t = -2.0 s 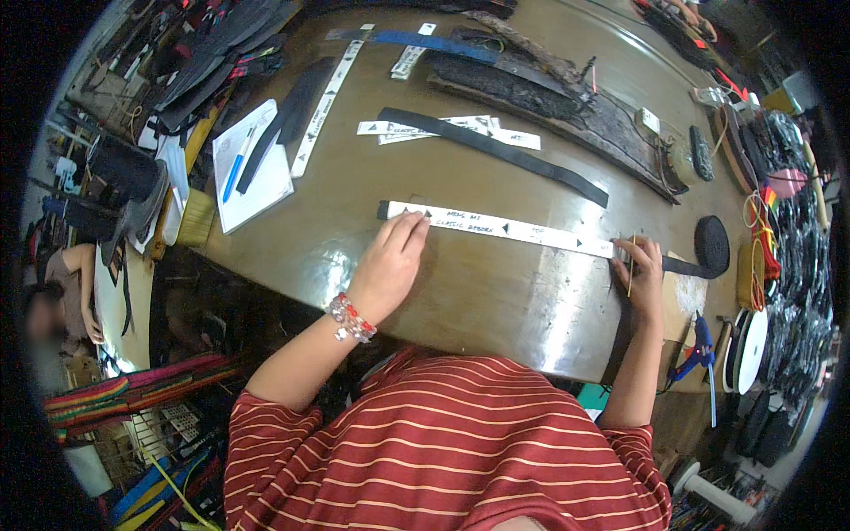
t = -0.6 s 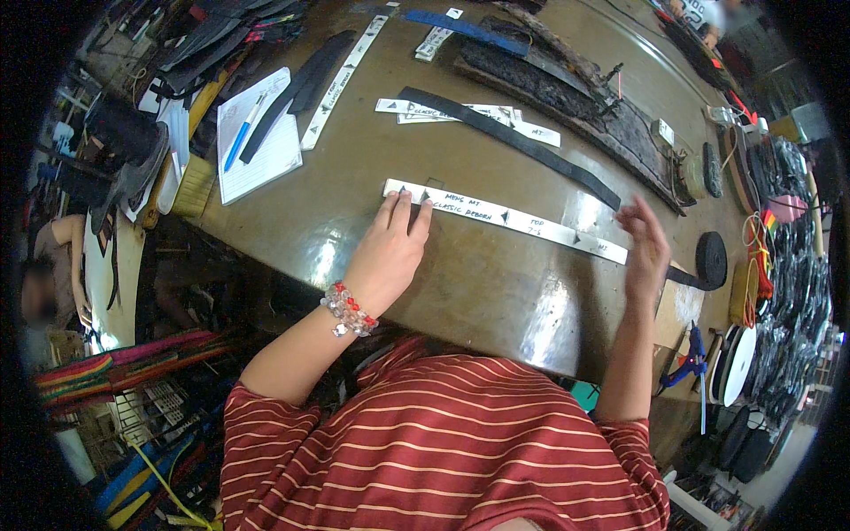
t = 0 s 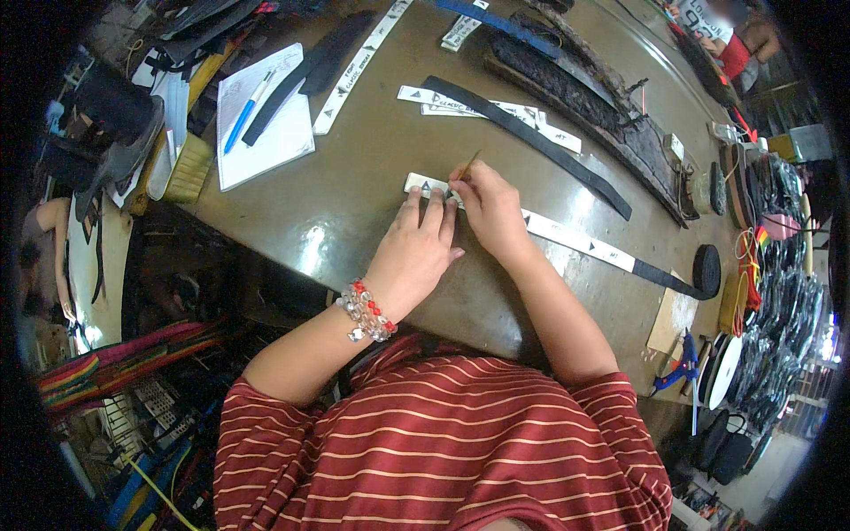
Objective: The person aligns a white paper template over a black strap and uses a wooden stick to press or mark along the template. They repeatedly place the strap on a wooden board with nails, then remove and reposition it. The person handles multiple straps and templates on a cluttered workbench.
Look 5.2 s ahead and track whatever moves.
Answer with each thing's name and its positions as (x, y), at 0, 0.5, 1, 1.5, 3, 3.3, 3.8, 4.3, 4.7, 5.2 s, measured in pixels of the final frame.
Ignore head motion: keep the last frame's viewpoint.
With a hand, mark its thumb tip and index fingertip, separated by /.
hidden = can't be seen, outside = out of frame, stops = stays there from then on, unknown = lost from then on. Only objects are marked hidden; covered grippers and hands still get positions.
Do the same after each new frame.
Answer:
white paper template with handwriting: (534, 223) (530, 222) (521, 219) (511, 216) (535, 223) (546, 230) (547, 229) (585, 255) (529, 278) (529, 278)
thin wooden stick: (470, 165) (444, 181) (555, 202) (524, 202) (644, 240) (647, 242) (637, 245) (639, 253) (641, 259) hidden
black strap piece: hidden hidden hidden hidden hidden hidden hidden (507, 215) (525, 207) (494, 60)
left hand: (454, 250)/(443, 204) (462, 257)/(442, 202) (447, 226)/(510, 216) (444, 227)/(501, 217) (540, 248)/(557, 235) (576, 260)/(589, 252) (582, 262)/(614, 256) (572, 270)/(577, 252) (612, 236)/(603, 225) (627, 88)/(611, 83)
right hand: (456, 185)/(463, 180) (446, 188)/(448, 184) (531, 218)/(536, 213) (528, 213)/(529, 209) (623, 252)/(626, 251) (629, 253)/(632, 253) (626, 257)/(628, 254) (662, 264)/(666, 255) (628, 251)/(632, 243) (650, 106)/(646, 116)

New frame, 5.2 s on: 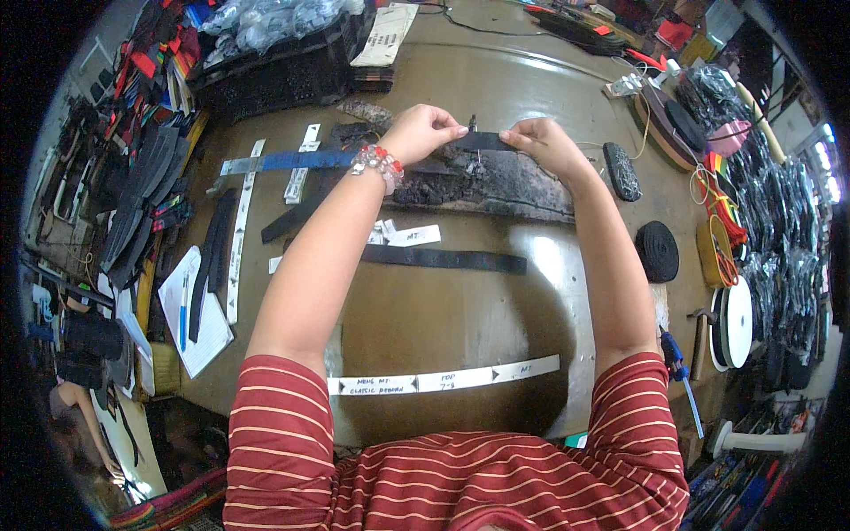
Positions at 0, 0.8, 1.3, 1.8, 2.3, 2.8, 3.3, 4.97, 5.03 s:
white paper template with handwriting: (432, 381) (432, 381) (432, 381) (432, 381) (439, 377) (388, 225) stops
thin wooden stick: hidden hidden (501, 235) (537, 254) (516, 370) (492, 271) (515, 280) hidden (535, 316)
roll of black strap: (656, 251) (656, 250) (658, 257) (658, 257) (658, 257) (658, 257) (658, 257) (661, 266) (661, 279)
black strap piece: (412, 256) (412, 256) (412, 256) (412, 256) (412, 256) (387, 252) (390, 278) (399, 288) (399, 288)
black strap piece: (325, 196) (322, 200) (359, 241) (416, 246) (402, 249) (384, 247) (388, 271) (399, 274) (399, 274)
short white paper templates: (385, 235) (385, 235) (385, 235) (385, 235) (385, 235) (377, 229) (372, 229) (334, 248) (334, 248)
left hand: (466, 133)/(453, 137) (459, 140)/(446, 141) (441, 212)/(439, 201) (339, 221)/(334, 217) (430, 381)/(423, 367) (365, 230)/(366, 216) (364, 241)/(362, 231) (428, 295)/(442, 267) (449, 313)/(469, 285)
right hand: (498, 136)/(508, 144) (501, 153)/(512, 149) (469, 224)/(477, 211) (540, 232)/(539, 226) (501, 378)/(493, 357) (475, 279)/(466, 259) (501, 280)/(490, 271) (548, 241)/(551, 227) (521, 299)/(518, 290)

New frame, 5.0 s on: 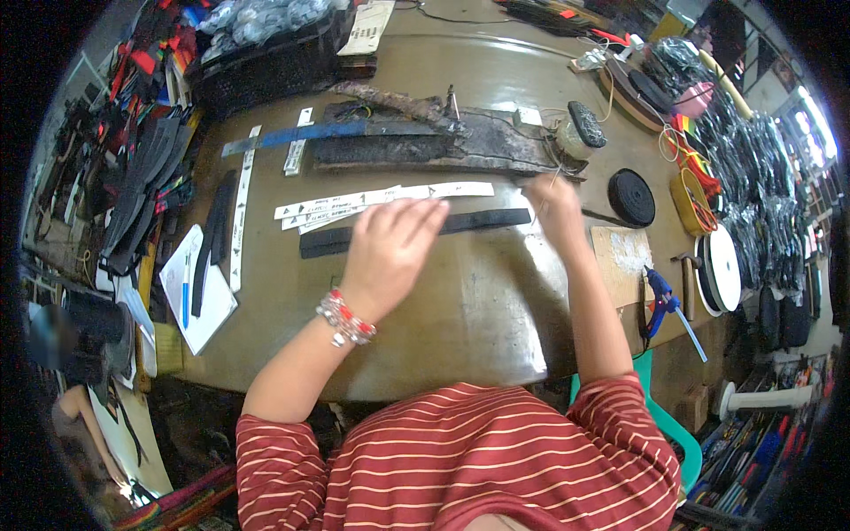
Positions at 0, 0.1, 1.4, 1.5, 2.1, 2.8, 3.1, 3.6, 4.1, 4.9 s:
long white template with arrows: (242, 206) (242, 206) (295, 258) (313, 273) (300, 356) (295, 422) (295, 422) (295, 422) hidden hidden
thin wooden stick: hidden (523, 257) hidden hidden (449, 301) (354, 390) (340, 383) (343, 385) (335, 378) (335, 378)
roll of black strap: (632, 196) (631, 200) (615, 180) (615, 180) (615, 180) (539, 235) (526, 225) (549, 214) (565, 206) (586, 188)
left hand: (423, 236)/(434, 208) (444, 249)/(459, 218) (316, 288)/(304, 271) (365, 310)/(342, 282) (371, 348)/(369, 314) (353, 399)/(346, 401) (361, 383)/(360, 384) (330, 423)/(327, 421) (369, 387)/(367, 386) (369, 389)/(368, 390)
right hand: (527, 190)/(528, 178) (509, 242)/(504, 234) (398, 300)/(396, 286) (373, 299)/(370, 283) (424, 316)/(416, 305) (347, 398)/(326, 387) (342, 399)/(322, 387) (342, 392)/(324, 385) (344, 389)/(313, 381) (343, 390)/(306, 380)

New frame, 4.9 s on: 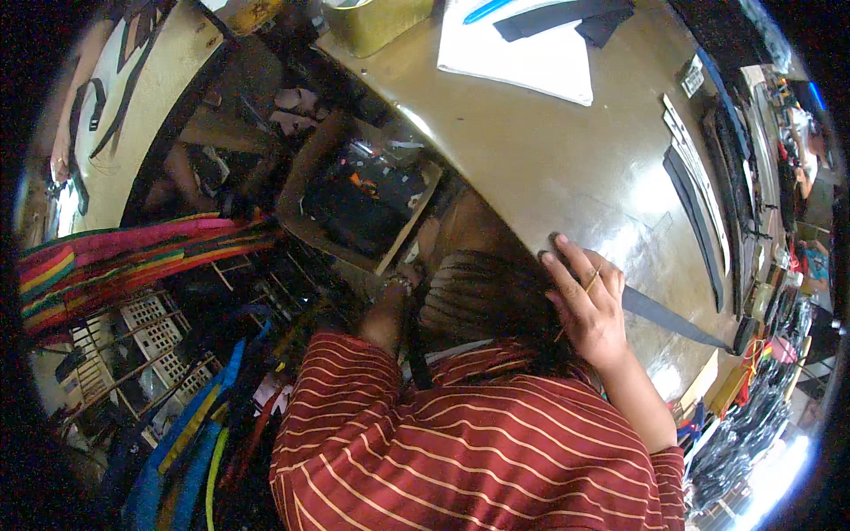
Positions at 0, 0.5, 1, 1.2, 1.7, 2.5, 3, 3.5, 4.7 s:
long white template with arrows: hidden hidden hidden (438, 226) hidden (762, 380) (758, 373) (756, 380) (729, 416)
thin wooden stick: (584, 289) (579, 289) (574, 284) (563, 289) (619, 300) (673, 310) (671, 315) (669, 311) hidden
left hand: (430, 252)/(425, 251) (426, 249)/(419, 250) (423, 247)/(415, 248) (421, 223)/(411, 221) unknown
right hand: (557, 297)/(549, 257) (552, 300)/(543, 260) (549, 303)/(540, 259) (539, 296)/(540, 257) (626, 407)/(658, 351) (652, 312)/(665, 288) (650, 308)/(662, 291) (647, 307)/(658, 288) (717, 294)/(712, 280)

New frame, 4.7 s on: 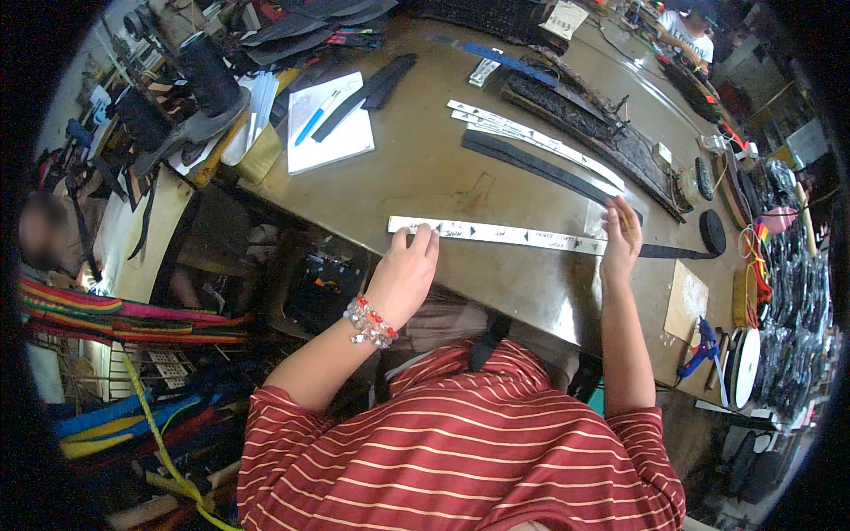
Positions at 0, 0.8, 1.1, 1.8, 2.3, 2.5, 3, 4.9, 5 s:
long white template with arrows: (511, 235) (513, 238) (512, 239) (481, 238) (531, 242) (530, 242) (506, 242) stops
thin wooden stick: hidden (445, 233) (441, 222) (496, 210) (465, 221) (461, 225) (552, 211) (586, 231) (583, 231)
left hand: (421, 264)/(429, 233) (425, 273)/(433, 240) (425, 276)/(431, 242) (426, 268)/(454, 235) (424, 264)/(453, 237) (421, 264)/(452, 237) (456, 263)/(480, 242) (536, 270)/(558, 243) (535, 270)/(557, 244)
right hand: (609, 205)/(600, 201) (449, 230)/(448, 225) (445, 231)/(443, 224) (482, 225)/(482, 221) (471, 235)/(464, 227) (468, 241)/(461, 231) (537, 227)/(538, 221) (576, 243)/(579, 240) (574, 245)/(578, 241)

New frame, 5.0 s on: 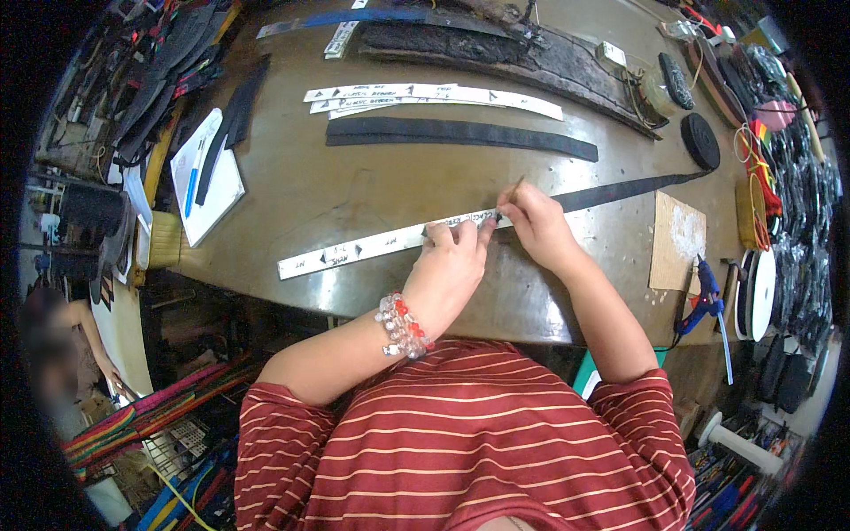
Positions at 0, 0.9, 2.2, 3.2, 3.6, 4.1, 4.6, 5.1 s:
long white template with arrows: (413, 236) (431, 230) (424, 230) (740, 134) (517, 159) (506, 174) stops
thin wooden stick: (514, 190) (554, 167) (558, 189) hidden hidden hidden hidden hidden
left hand: (461, 256)/(483, 216) (470, 251)/(474, 224) (505, 225)/(522, 201) (329, 232)/(314, 223) (226, 199)/(221, 186) (436, 244)/(425, 204) (410, 228)/(413, 190) (454, 241)/(420, 192)
right hand: (506, 211)/(509, 206) (537, 187)/(537, 181) (560, 207)/(564, 203) (739, 175)/(749, 97) (474, 173)/(455, 149) (459, 190)/(441, 165) (506, 188)/(497, 167) (555, 135)/(546, 130)

